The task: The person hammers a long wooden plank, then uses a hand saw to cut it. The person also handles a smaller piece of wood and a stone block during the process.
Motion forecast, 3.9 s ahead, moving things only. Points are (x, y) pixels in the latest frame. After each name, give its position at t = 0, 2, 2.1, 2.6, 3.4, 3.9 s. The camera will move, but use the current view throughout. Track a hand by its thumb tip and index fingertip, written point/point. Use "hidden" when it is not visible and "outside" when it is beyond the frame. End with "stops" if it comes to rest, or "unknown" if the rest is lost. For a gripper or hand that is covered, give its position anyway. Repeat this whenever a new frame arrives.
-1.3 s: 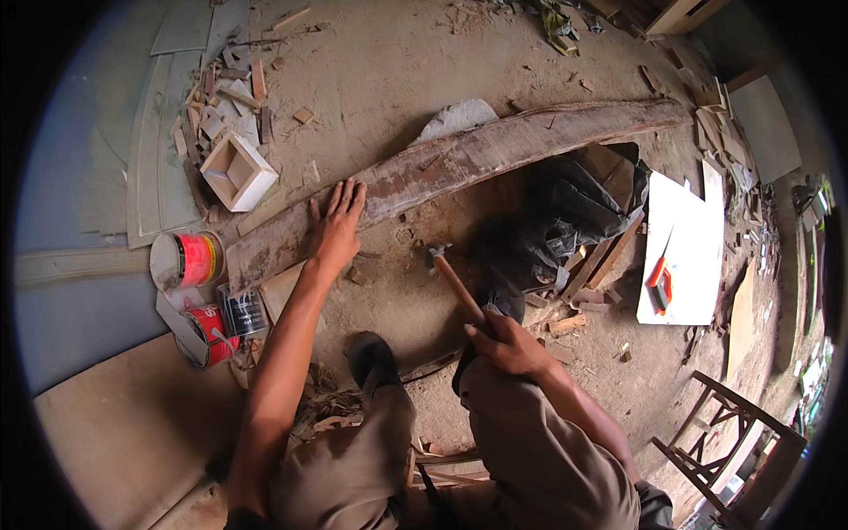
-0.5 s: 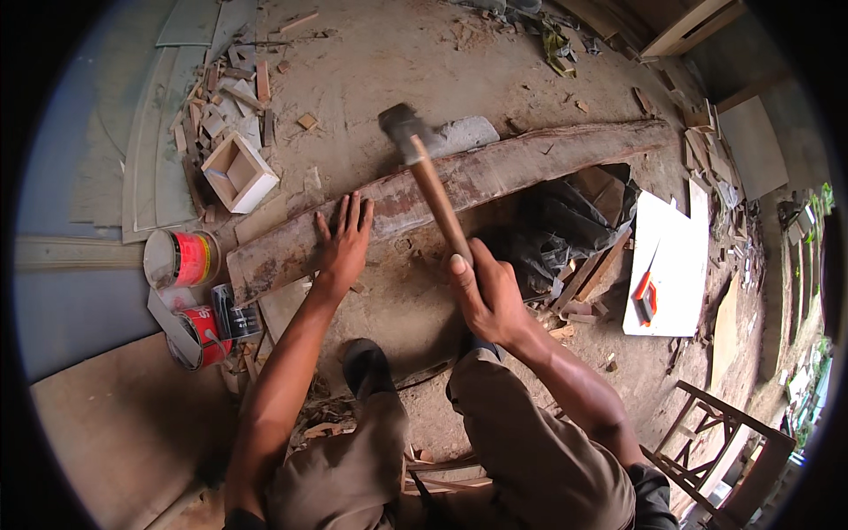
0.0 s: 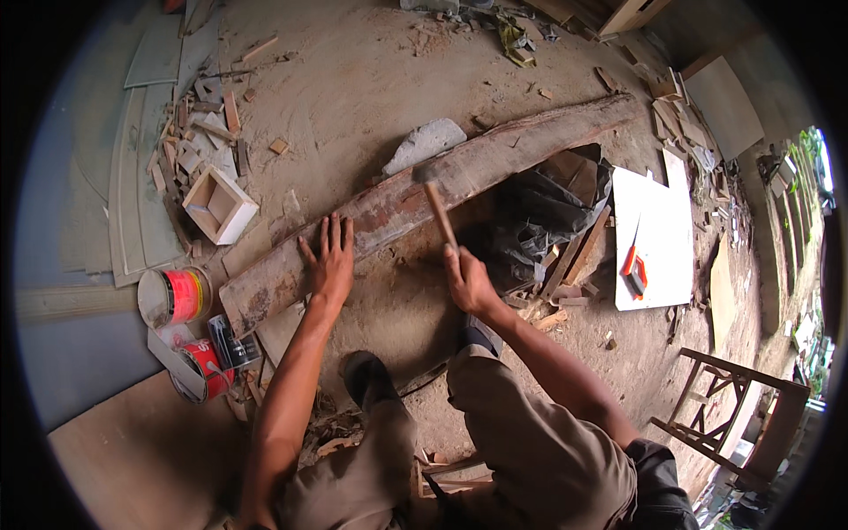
claw hammer with wooden handle: (440, 215) (532, 170) (524, 161) (541, 163) (564, 160) (554, 164)
long reddish-brown wooden plank: (424, 189) (448, 191) (445, 191) (438, 197) (445, 190) hidden
right hand: (449, 249)/(453, 265) (537, 194)/(546, 203) (535, 190)/(544, 198) (538, 186)/(540, 201) (552, 185)/(547, 206) (551, 186)/(543, 212)

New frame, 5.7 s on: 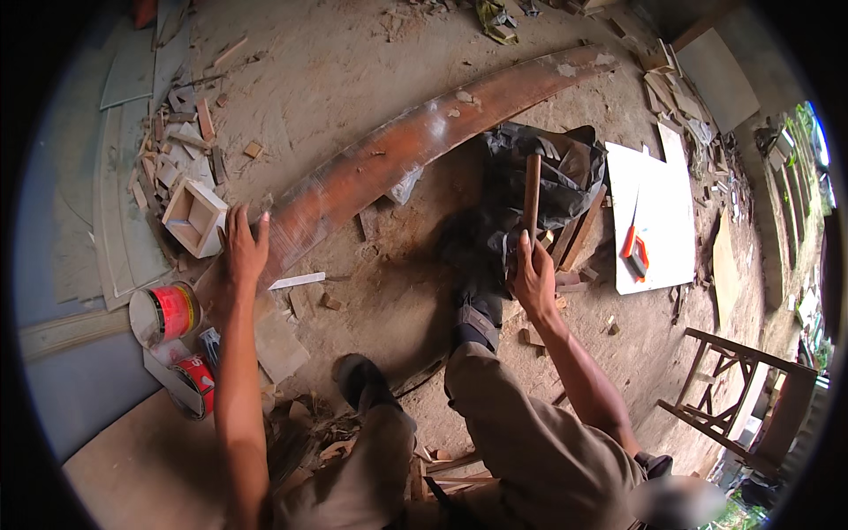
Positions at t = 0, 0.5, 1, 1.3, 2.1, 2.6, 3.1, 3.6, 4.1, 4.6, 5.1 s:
claw hammer with wooden handle: (531, 199) (543, 113) (593, 106) (515, 129) (596, 99) (575, 103) (547, 84) (516, 105) (511, 102) (497, 99) (472, 105)
left hand: (272, 218)/(253, 204) (276, 220)/(262, 228) (276, 220)/(264, 232) (265, 220)/(254, 232) (267, 218)/(257, 230) (262, 220)/(254, 232) (262, 222)/(254, 232) (265, 221)/(260, 234) (268, 224)/(261, 238) (267, 225)/(261, 240) (275, 219)/(268, 234)
right hand: (525, 234)/(516, 255) (550, 125)/(535, 143) (591, 116)/(576, 130) (525, 139)/(520, 156) (578, 113)/(565, 126) (548, 120)/(539, 134) (521, 113)/(515, 126) (508, 134)/(505, 144) (499, 134)/(499, 148) (493, 131)/(495, 147) (481, 133)/(489, 141)

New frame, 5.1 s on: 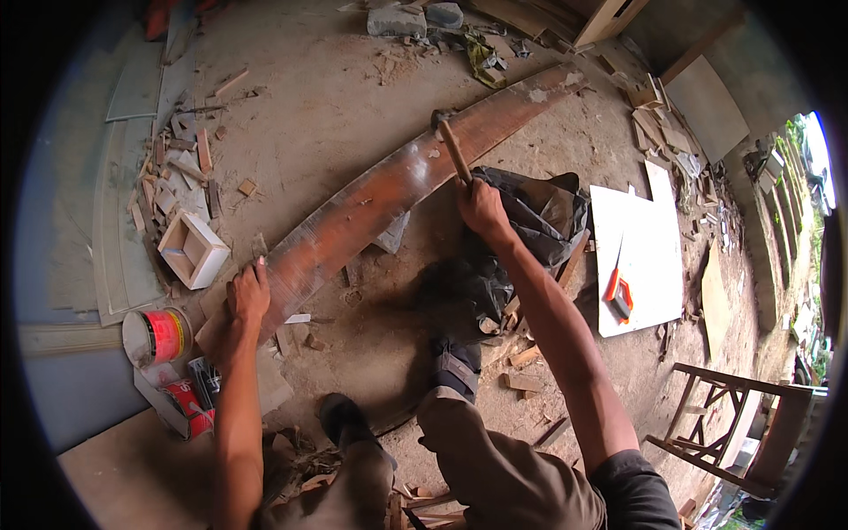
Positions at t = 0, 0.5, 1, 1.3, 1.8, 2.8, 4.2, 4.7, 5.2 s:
claw hammer with wooden handle: (456, 152) (477, 154) (434, 225) (422, 238) (445, 226) (449, 248) (435, 263) (414, 279) (416, 235)
long reddish-brown wooden plank: (379, 193) (386, 191) (381, 220) (389, 218) (384, 225) (396, 218) (406, 221) (400, 220) (380, 196)
left hand: (263, 258)/(256, 272) (267, 258)/(260, 273) (279, 272)/(272, 292) (286, 266)/(279, 286) (289, 274)/(279, 282) (292, 264)/(281, 280) (298, 262)/(289, 287) (287, 248)/(280, 275) (286, 213)/(266, 211)
right hand: (463, 181)/(471, 188) (481, 190)/(488, 210) (441, 259)/(444, 277) (447, 250)/(450, 261) (461, 254)/(460, 276) (439, 280)/(447, 292) (438, 294)/(450, 293) (430, 312)/(444, 314) (430, 273)/(424, 288)

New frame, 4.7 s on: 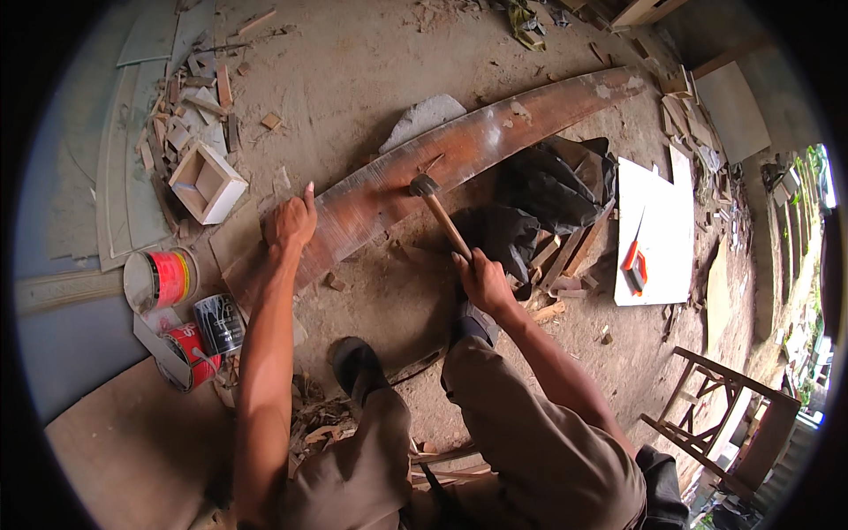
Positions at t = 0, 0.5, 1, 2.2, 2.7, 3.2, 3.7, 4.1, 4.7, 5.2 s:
claw hammer with wooden handle: (445, 221) (453, 174) (459, 169) (459, 138) (446, 143) (497, 167) (585, 314) (572, 327) stops
long reddish-brown wooden plank: (431, 163) (418, 140) (420, 136) (416, 135) (417, 130) (408, 129) (435, 106) (423, 114) stops
hand saw with orange handle: (635, 249) (635, 249) (635, 249) (635, 249) (635, 249) (635, 249) (635, 249) (635, 249) (643, 236) (631, 276)
left hand: (310, 184)/(298, 213) (313, 147)/(289, 145) (338, 196)/(352, 148) (332, 189)/(352, 142) (334, 188)/(353, 139) (354, 212)/(358, 170) (326, 294)/(356, 245) (613, 333)/(653, 305) (475, 219)/(487, 174) (406, 233)/(404, 176)
right hand: (459, 256)/(472, 260) (467, 213)/(457, 230) (467, 196)/(463, 228) (470, 176)/(470, 207) (446, 181)/(456, 210) (495, 208)/(499, 229) (563, 330)/(566, 335) (586, 307)/(597, 307) (619, 267)/(624, 261) (600, 289)/(609, 285)

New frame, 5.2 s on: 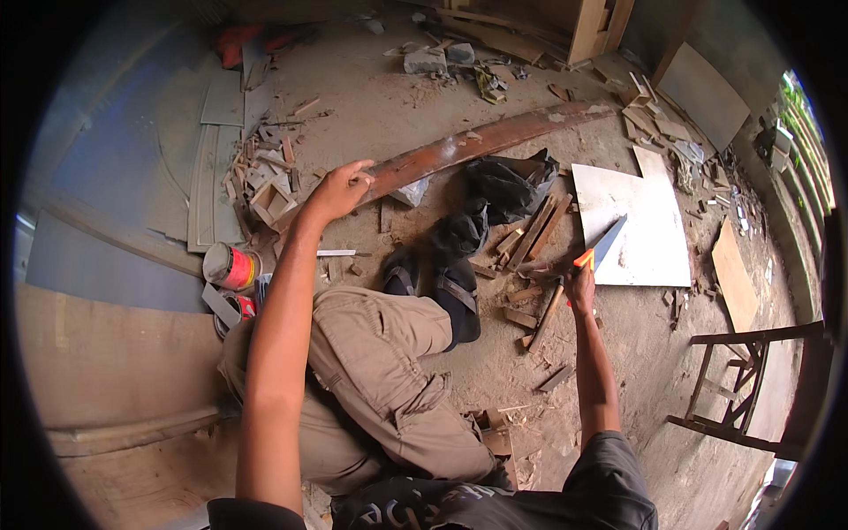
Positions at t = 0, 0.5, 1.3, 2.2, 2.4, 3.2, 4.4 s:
long reddish-brown wooden plank: (416, 163) (416, 163) (414, 169) (426, 171) (427, 171) (417, 184) (416, 144)
hand saw with orange handle: (599, 249) (590, 199) (464, 146) (540, 200) (527, 210) stops
black plastic bag: (504, 188) (504, 188) (504, 188) (519, 196) (513, 198) (501, 200) (501, 200)
left hand: (371, 181)/(374, 161) (265, 203)/(272, 185) (337, 205)/(334, 187) (326, 205)/(313, 201) (324, 201)/(311, 205) (314, 244)/(308, 259) (379, 230)/(381, 247)
right hand: (574, 267)/(584, 264) (578, 218)/(577, 225) (445, 177)/(458, 176) (497, 230)/(509, 233) (484, 220)/(494, 218) (432, 166)/(437, 169) (415, 218)/(421, 227)

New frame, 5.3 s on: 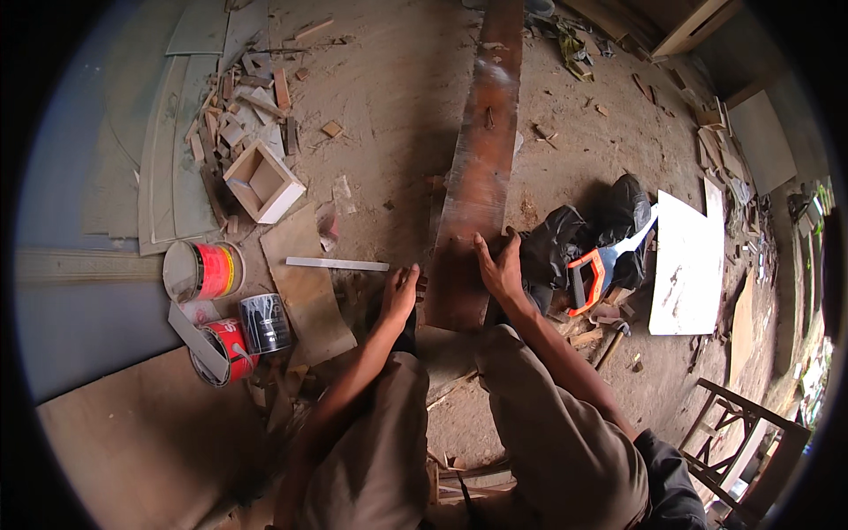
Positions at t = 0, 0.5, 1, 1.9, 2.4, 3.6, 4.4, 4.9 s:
left hand: (417, 264)/(411, 269) (429, 270)/(422, 280) (422, 252)/(416, 263) (486, 205)/(464, 183) (506, 431)/(456, 347) (444, 141)/(428, 154) (461, 135)/(448, 146) (466, 132)/(451, 117)
right hand: (480, 237)/(511, 226) (473, 225)/(482, 223) (489, 223)/(502, 218) (618, 160)/(594, 164) (764, 317)/(725, 276) (510, 85)/(501, 97) (521, 79)/(511, 96) (541, 97)/(536, 115)

